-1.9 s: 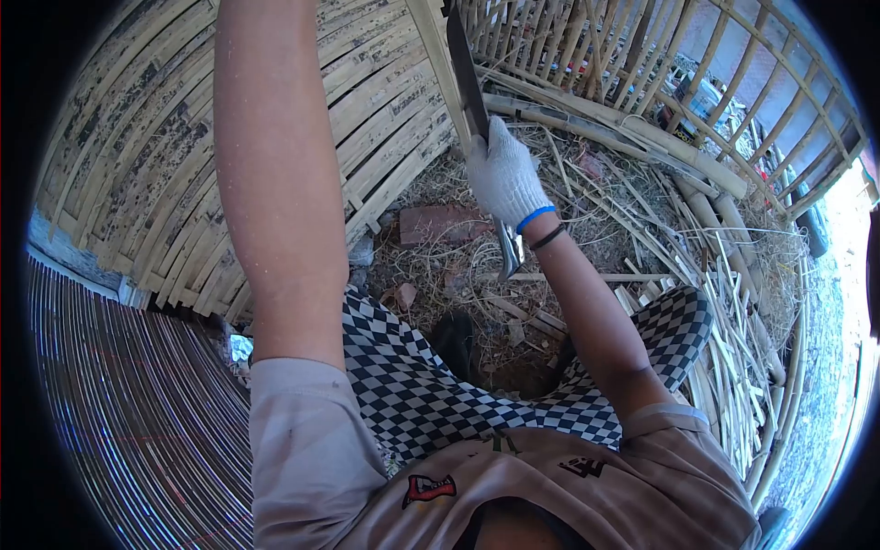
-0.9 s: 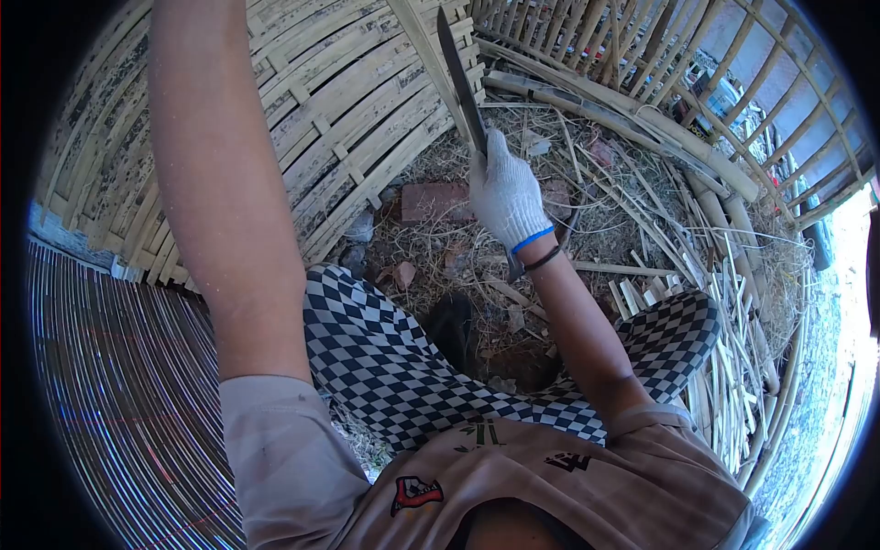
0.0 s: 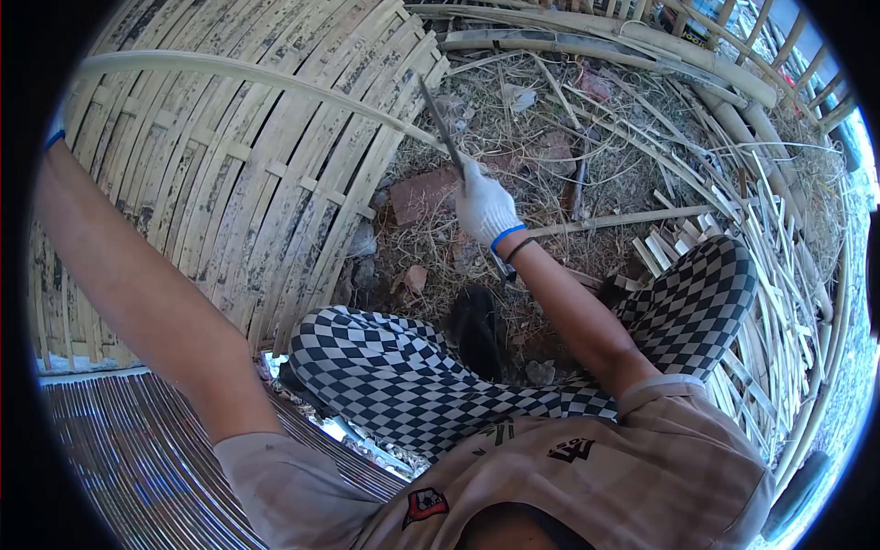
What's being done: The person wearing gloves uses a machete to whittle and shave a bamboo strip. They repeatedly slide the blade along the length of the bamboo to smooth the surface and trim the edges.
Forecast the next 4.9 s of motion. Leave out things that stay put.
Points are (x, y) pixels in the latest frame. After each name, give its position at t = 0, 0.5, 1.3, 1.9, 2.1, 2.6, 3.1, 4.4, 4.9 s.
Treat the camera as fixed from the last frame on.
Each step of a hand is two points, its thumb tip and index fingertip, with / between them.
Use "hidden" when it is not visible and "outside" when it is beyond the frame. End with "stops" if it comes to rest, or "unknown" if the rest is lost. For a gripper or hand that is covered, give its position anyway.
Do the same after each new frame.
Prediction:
machete: (452, 148) (493, 191) (504, 208) (503, 194) (490, 157) (422, 10) (471, 145) (429, 160) (429, 153)
long bamboo strip: (234, 69) (252, 74) (243, 23) (219, 0) outside outside (222, 14) (200, 144) (205, 150)
right hand: (462, 186)/(468, 176) (491, 212)/(498, 205) (504, 229)/(510, 226) (499, 220)/(500, 217) (489, 185)/(495, 182) (454, 77)/(471, 69) (472, 174)/(481, 165) (447, 196)/(455, 188) (452, 190)/(458, 180)

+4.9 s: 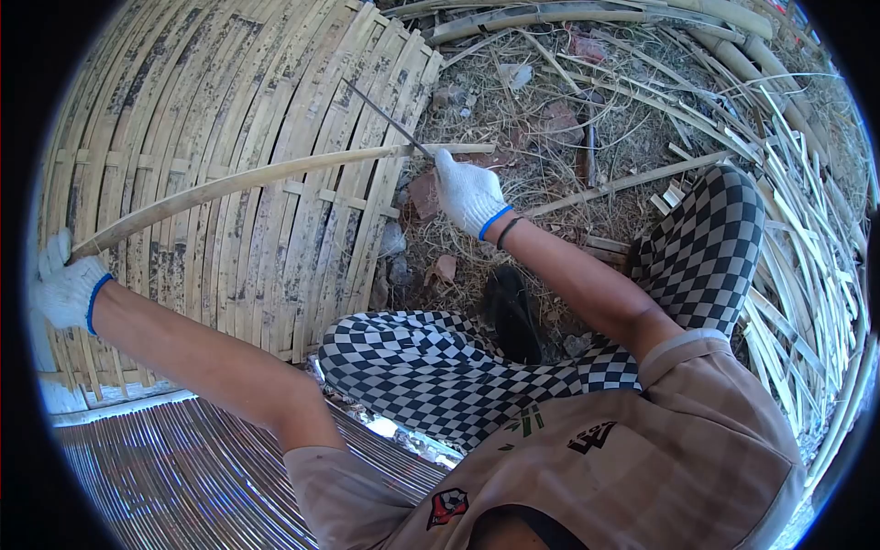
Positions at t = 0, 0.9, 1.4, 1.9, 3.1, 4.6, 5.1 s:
machete: (421, 148) (455, 150) (455, 159) (456, 162) (473, 158) (358, 117) (411, 116)
long bamboo strip: (220, 187) (220, 205) (229, 211) (230, 208) (210, 180) (61, 210) (135, 159)
right hand: (449, 179)/(454, 168) (470, 183)/(475, 172) (472, 189)/(474, 179) (490, 189)/(489, 181) (493, 185)/(496, 176) (394, 172)/(403, 156) (425, 158)/(424, 157)

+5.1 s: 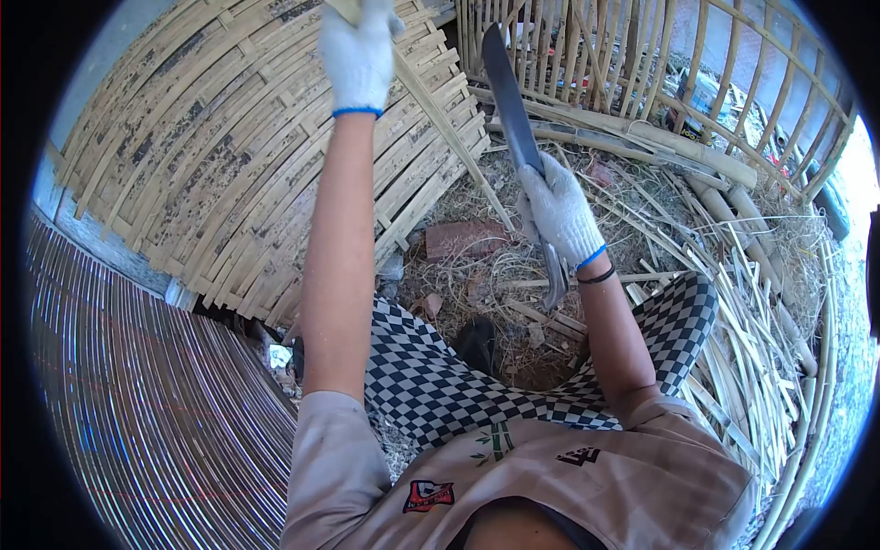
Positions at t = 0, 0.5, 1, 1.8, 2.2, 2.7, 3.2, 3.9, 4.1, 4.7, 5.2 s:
machete: (525, 151) (555, 244) (539, 246) (538, 240) (540, 239) (540, 241) (539, 241) (540, 243) (540, 243) (538, 247) (505, 243)
long bamboo strip: (392, 58) (318, 127) (325, 133) (315, 103) (330, 95) (343, 112) (340, 85) (346, 99) (339, 118) (326, 135) (311, 143)
left hand: outside/(383, 15) (442, 179)/(433, 178) (444, 187)/(436, 181) (415, 170)/(417, 165) (415, 168)/(417, 167) (426, 183)/(413, 168) (427, 170)/(425, 182) (438, 170)/(424, 186) (423, 168)/(427, 181) (417, 163)/(426, 169) (334, 128)/(354, 146)
right hand: (525, 172)/(517, 176) (548, 256)/(546, 261) (535, 261)/(533, 266) (532, 259)/(532, 265) (534, 259)/(535, 264) (533, 258)/(535, 263) (533, 259)/(535, 265) (535, 260)/(536, 267) (535, 261)/(536, 268) (532, 260)/(532, 266) (509, 270)/(515, 264)

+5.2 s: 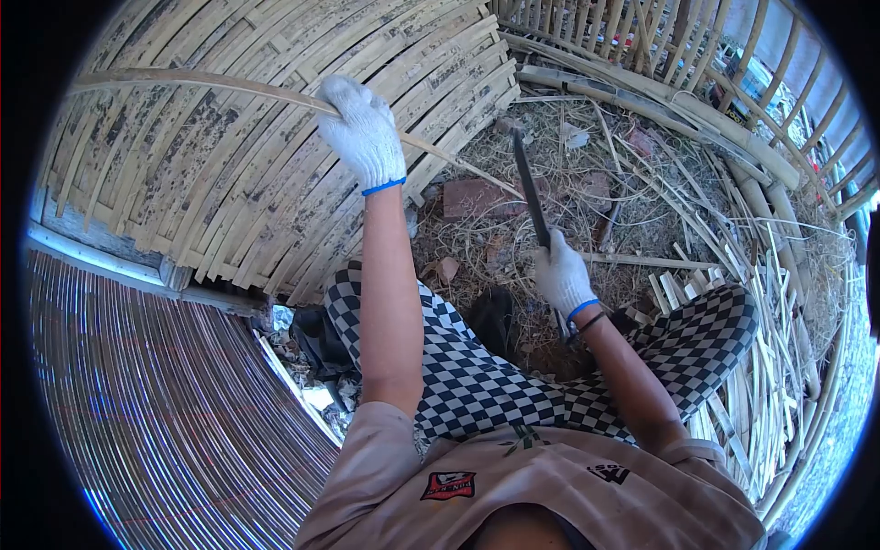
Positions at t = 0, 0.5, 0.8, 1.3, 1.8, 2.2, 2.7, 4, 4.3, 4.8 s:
machete: (538, 217) (474, 157) (470, 151) (443, 146) (506, 184) (460, 153) (492, 165) (473, 171) (500, 190) (547, 247)
long bamboo strip: (296, 98) (333, 81) (343, 77) (329, 91) (322, 101) (349, 79) (349, 84) (324, 86) (272, 63) (360, 1)
left hand: (326, 75)/(353, 98) (355, 60)/(375, 89) (346, 66)/(372, 80) (339, 82)/(361, 73) (334, 78)/(358, 88) (365, 52)/(389, 98) (357, 56)/(386, 99) (340, 64)/(371, 90) (358, 105)/(389, 94) (418, 76)/(441, 78)
right hand: (540, 250)/(547, 242) (481, 204)/(489, 192) (481, 195)/(486, 182) (469, 196)/(474, 182) (507, 213)/(512, 201) (476, 199)/(486, 188) (493, 201)/(502, 192) (475, 206)/(485, 199) (499, 221)/(506, 215) (540, 265)/(542, 265)

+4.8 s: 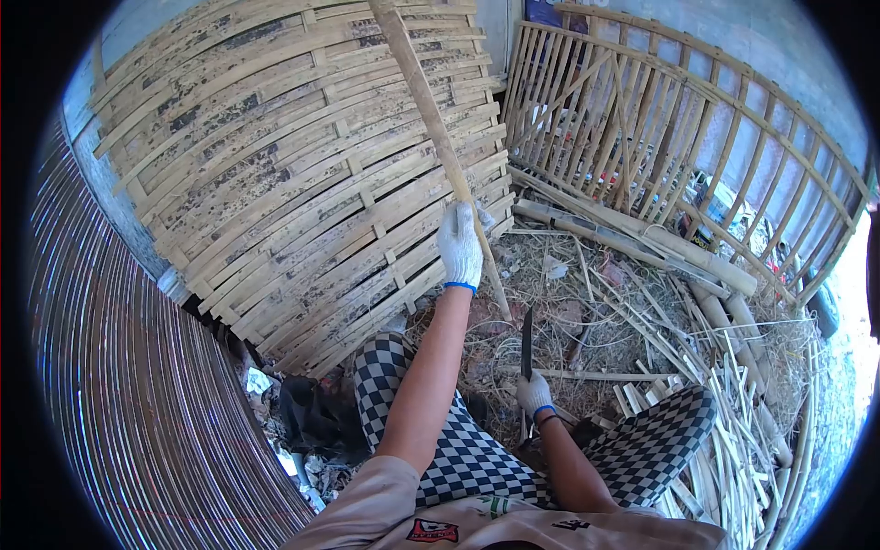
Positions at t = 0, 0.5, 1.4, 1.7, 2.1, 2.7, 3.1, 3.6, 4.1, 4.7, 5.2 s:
machete: (527, 362) (519, 366) (551, 329) (547, 334) (560, 321) (544, 326) (510, 350) (509, 369) (514, 341) (494, 308) (475, 299)
long bamboo strip: (435, 124) (443, 121) (427, 286) (445, 321) (442, 300) (446, 264) (403, 231) (391, 225) (396, 210) (380, 228) (376, 229)
left hand: (463, 203)/(478, 208) (487, 216)/(492, 229) (467, 300)/(457, 289) (466, 336)/(460, 325) (525, 377)/(517, 368) (448, 238)/(472, 249) (368, 232)/(428, 249) (373, 239)/(430, 236) (388, 223)/(433, 237) (376, 235)/(414, 258) (352, 230)/(396, 251)
right hand: (520, 376)/(521, 377) (514, 384)/(512, 385) (561, 331)/(539, 345) (557, 328)/(541, 342) (561, 325)/(546, 332) (547, 328)/(532, 338) (495, 361)/(495, 364) (499, 370)/(493, 373) (506, 356)/(504, 355) (493, 327)/(498, 327) (485, 325)/(490, 322)

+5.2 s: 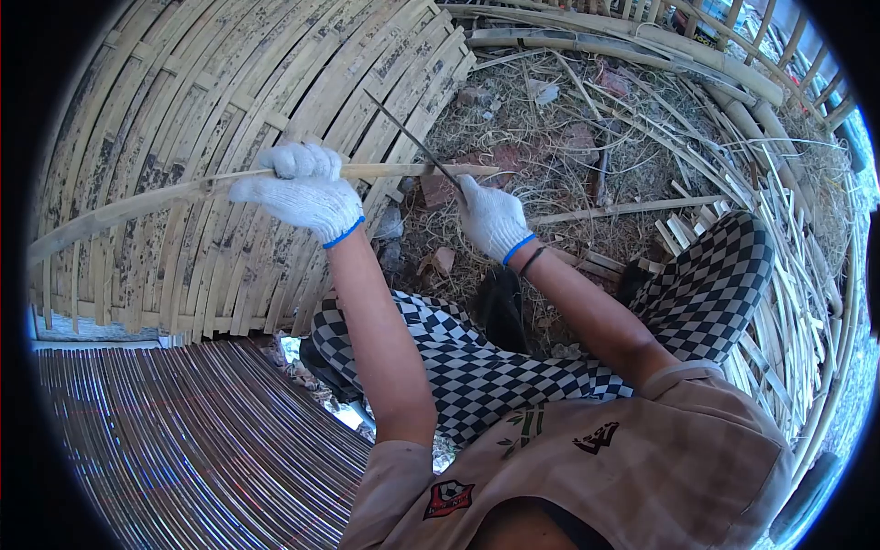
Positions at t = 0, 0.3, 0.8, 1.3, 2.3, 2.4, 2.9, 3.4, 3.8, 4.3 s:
machete: (443, 168) (456, 172) (492, 185) (521, 199) (439, 180) (482, 182) (492, 184) (529, 209) (459, 170) (454, 177)
long bamboo strip: (247, 177) (252, 178) (244, 189) (250, 156) (256, 174) (248, 181) (252, 174) (255, 162) (273, 134) (284, 153)
left hand: (220, 202)/(288, 182) (221, 207)/(291, 183) (219, 214)/(286, 189) (217, 186)/(294, 165) (234, 174)/(307, 176) (233, 175)/(303, 179) (234, 167)/(308, 172) (230, 167)/(310, 159) (257, 150)/(343, 136) (292, 112)/(327, 143)
right hand: (466, 195)/(472, 188) (471, 195)/(477, 189) (494, 212)/(499, 206) (522, 221)/(528, 219) (471, 214)/(476, 205) (487, 210)/(492, 200) (502, 210)/(504, 202) (533, 229)/(538, 225) (479, 203)/(487, 203) (470, 200)/(477, 199)

